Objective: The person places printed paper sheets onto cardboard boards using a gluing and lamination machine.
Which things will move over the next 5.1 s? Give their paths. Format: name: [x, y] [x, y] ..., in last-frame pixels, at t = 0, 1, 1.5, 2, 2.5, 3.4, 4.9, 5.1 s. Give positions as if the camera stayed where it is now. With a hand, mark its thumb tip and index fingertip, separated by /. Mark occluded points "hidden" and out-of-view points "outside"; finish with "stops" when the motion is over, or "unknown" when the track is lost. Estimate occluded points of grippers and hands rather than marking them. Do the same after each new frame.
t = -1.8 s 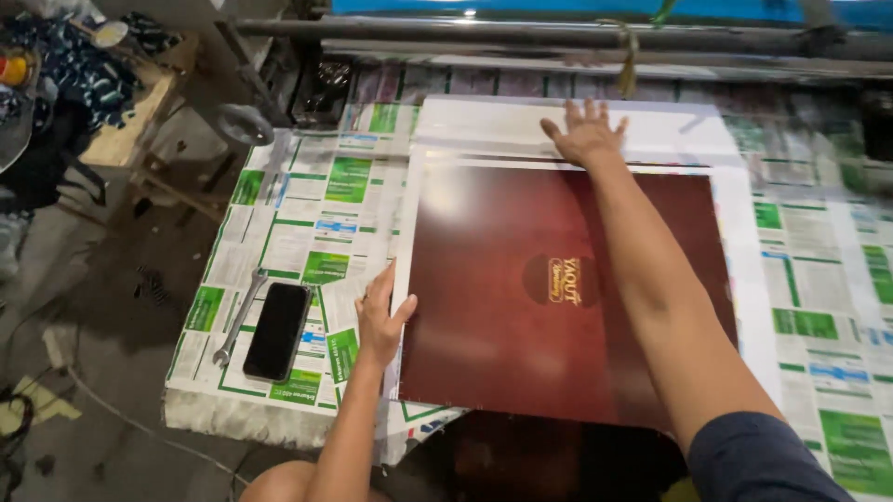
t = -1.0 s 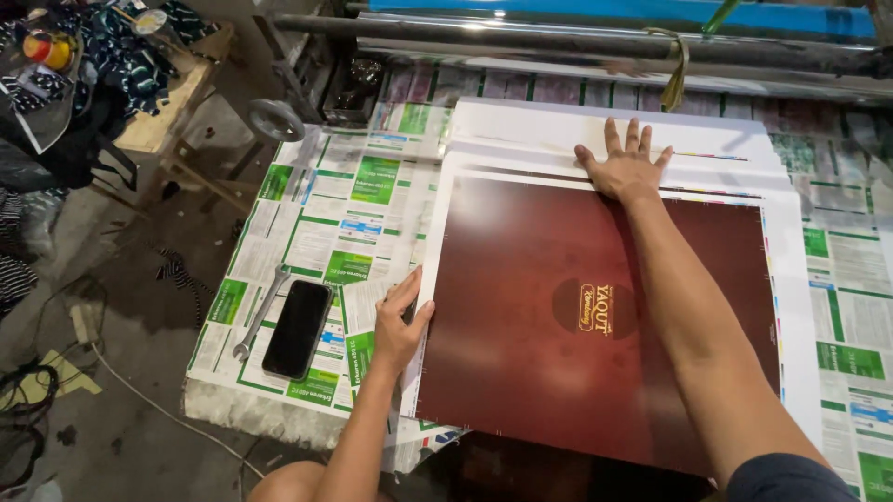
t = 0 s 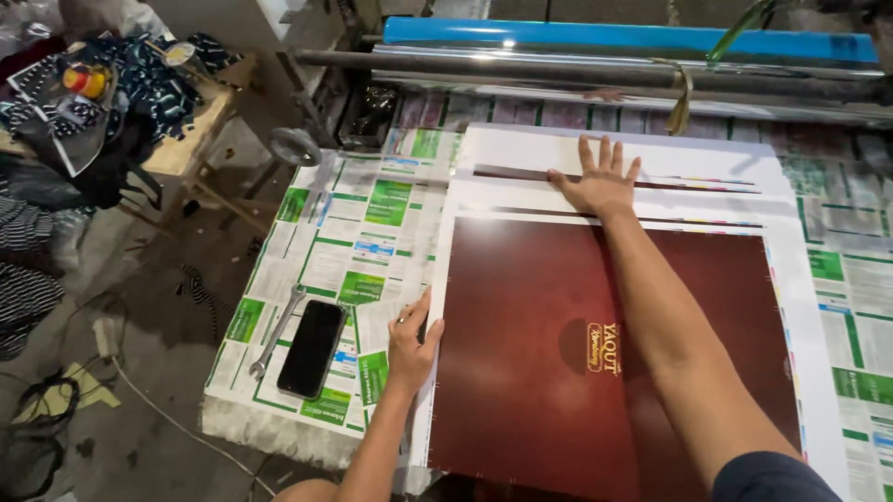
stack of maroon printed sheets: [603, 329] [601, 333] [598, 340] [594, 344] [599, 341] [593, 327] [580, 337] [584, 352]
left hand: [440, 324]/[429, 289] [441, 325]/[429, 288] [436, 330]/[425, 292] [435, 334]/[421, 293] [439, 334]/[423, 291] [437, 337]/[422, 290] [434, 320]/[422, 280] [420, 327]/[388, 289]
right hand: [548, 175]/[584, 136] [558, 165]/[591, 134] [564, 198]/[588, 158] [555, 208]/[583, 192] [558, 186]/[591, 193] [555, 186]/[589, 141] [734, 428]/[791, 395] [736, 435]/[795, 404]

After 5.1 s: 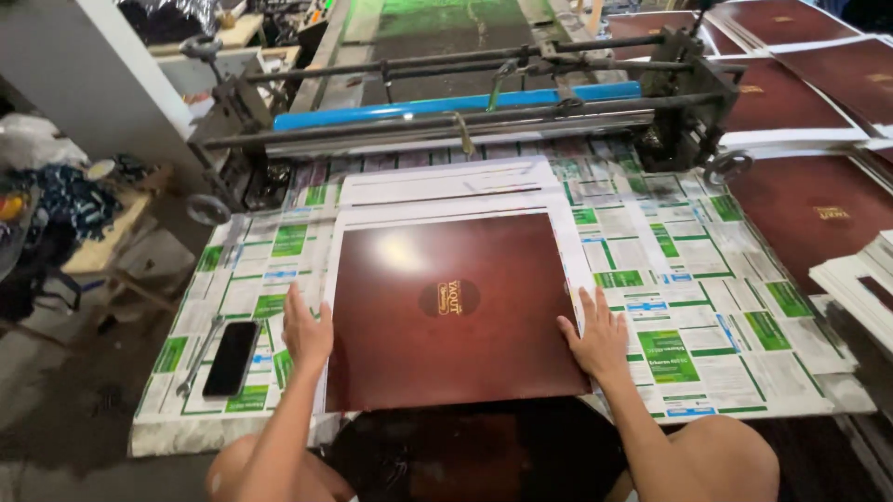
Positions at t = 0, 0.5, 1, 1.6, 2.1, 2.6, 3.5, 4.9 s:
left hand: [327, 304]/[297, 281] [353, 328]/[320, 306] [354, 326]/[316, 306] [350, 326]/[310, 310] [351, 328]/[315, 312] [353, 328]/[316, 312] [337, 326]/[320, 316] [330, 328]/[318, 318]
right hand: [561, 320]/[585, 287] [559, 323]/[586, 292] [559, 322]/[586, 292] [559, 321]/[586, 290] [560, 320]/[586, 290] [560, 318]/[586, 288] [564, 319]/[588, 292] [589, 312]/[591, 289]

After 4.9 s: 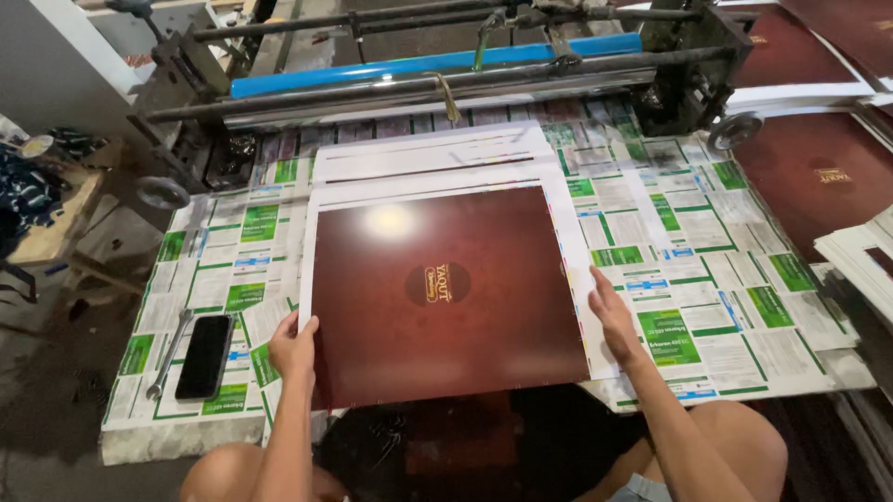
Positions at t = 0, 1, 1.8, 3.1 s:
left hand: [317, 320]/[303, 310] [330, 331]/[303, 308] [326, 325]/[317, 328] [332, 323]/[308, 324]
right hand: [592, 294]/[593, 269] [566, 309]/[586, 278] stops

